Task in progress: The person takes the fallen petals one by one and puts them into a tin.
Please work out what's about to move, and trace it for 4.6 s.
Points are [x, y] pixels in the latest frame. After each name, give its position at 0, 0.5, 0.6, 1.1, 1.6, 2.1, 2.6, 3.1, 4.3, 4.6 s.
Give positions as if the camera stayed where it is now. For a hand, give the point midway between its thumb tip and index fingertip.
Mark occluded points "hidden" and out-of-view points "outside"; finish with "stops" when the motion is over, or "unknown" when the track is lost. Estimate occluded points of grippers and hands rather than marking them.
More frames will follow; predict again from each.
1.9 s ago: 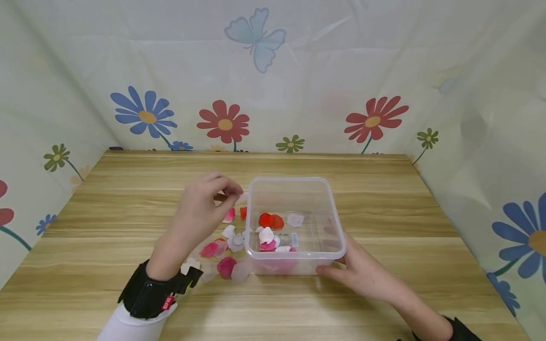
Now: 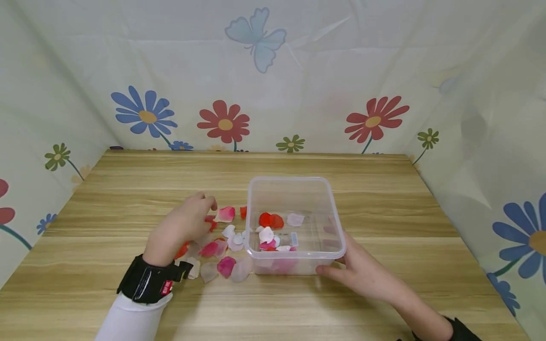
red petal: [211, 224] [212, 223] [213, 223] [213, 227] [213, 224] [213, 217] [220, 205] [224, 201] [264, 217] [268, 220]
left hand: [220, 217] [221, 223] [221, 223] [219, 224] [218, 220] [220, 214] [228, 205] [232, 201] [269, 216] [275, 222]

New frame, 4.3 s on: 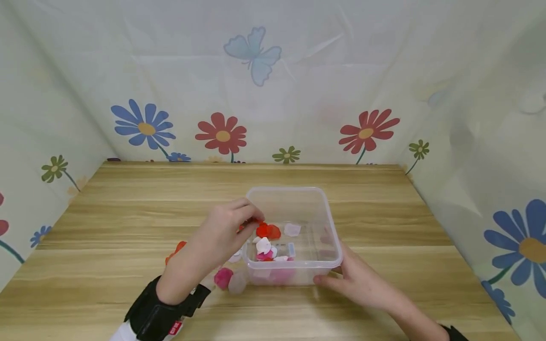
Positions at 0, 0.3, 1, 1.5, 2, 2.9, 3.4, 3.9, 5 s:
translucent pale pink petal: hidden hidden hidden hidden hidden [216, 233] [215, 223] [225, 213] [260, 238]
left hand: [266, 224] [272, 230] [243, 208] [227, 224] [229, 232] [225, 230] [227, 220] [237, 214] [270, 228]

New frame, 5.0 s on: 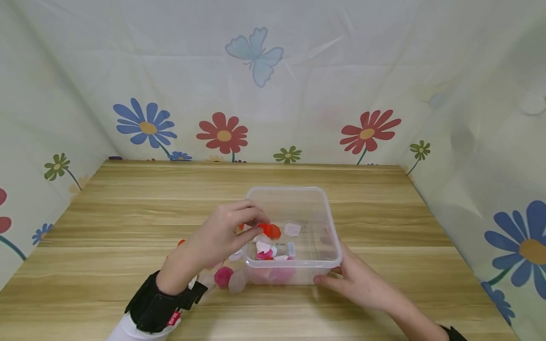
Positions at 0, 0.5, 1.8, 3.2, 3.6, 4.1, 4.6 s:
translucent pale pink petal: [261, 238] [265, 253] stops
red petal: [241, 226] [241, 226] [240, 222] [227, 221] [223, 214] [229, 209] [244, 207]
left hand: [270, 228] [251, 200] [249, 224] [232, 227] [228, 222] [234, 214] [247, 210]

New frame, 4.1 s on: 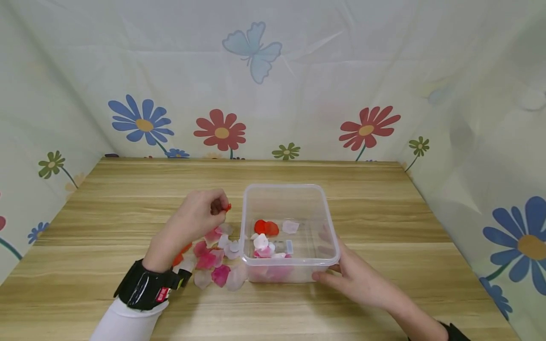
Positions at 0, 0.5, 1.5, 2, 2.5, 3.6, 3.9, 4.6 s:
red petal: [228, 207] [243, 205] [257, 241] stops
translucent whitish petal: [227, 228] [227, 228] [227, 228] [227, 228] [226, 229] [222, 223] [222, 211] [244, 199]
left hand: [233, 211] [246, 208] [249, 207] [234, 224] [230, 231] [234, 222] [234, 212] [249, 199]

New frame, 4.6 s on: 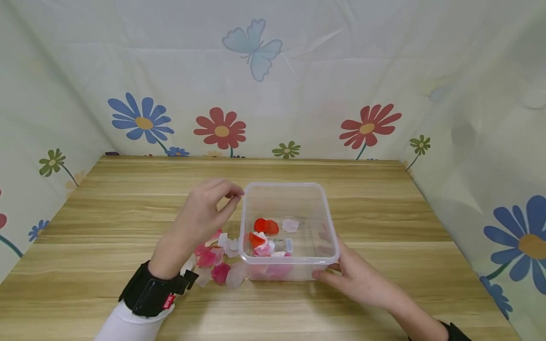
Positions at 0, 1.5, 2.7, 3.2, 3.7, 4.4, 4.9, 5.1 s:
translucent whitish petal: [243, 198] [287, 236] stops
small white petal: [224, 240] [224, 240] [224, 241] [225, 240] [225, 240] [225, 231] [227, 221] [231, 214]
left hand: [248, 198] [247, 204] [232, 233] [231, 235] [231, 234] [230, 228] [233, 220] [235, 214]

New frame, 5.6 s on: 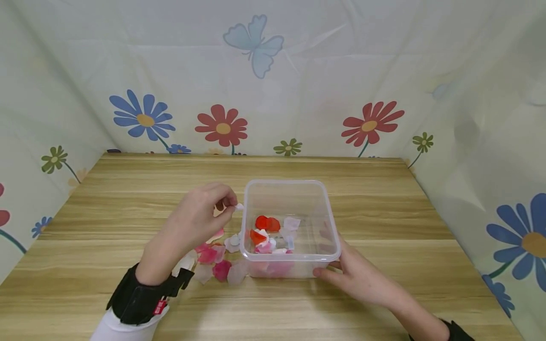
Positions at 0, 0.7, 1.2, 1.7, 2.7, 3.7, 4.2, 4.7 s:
small white petal: [239, 207] [258, 214] [266, 226] [289, 238] stops
left hand: [241, 208] [260, 216] [267, 223] [254, 211] [228, 222] [225, 226] [224, 224] [227, 220]

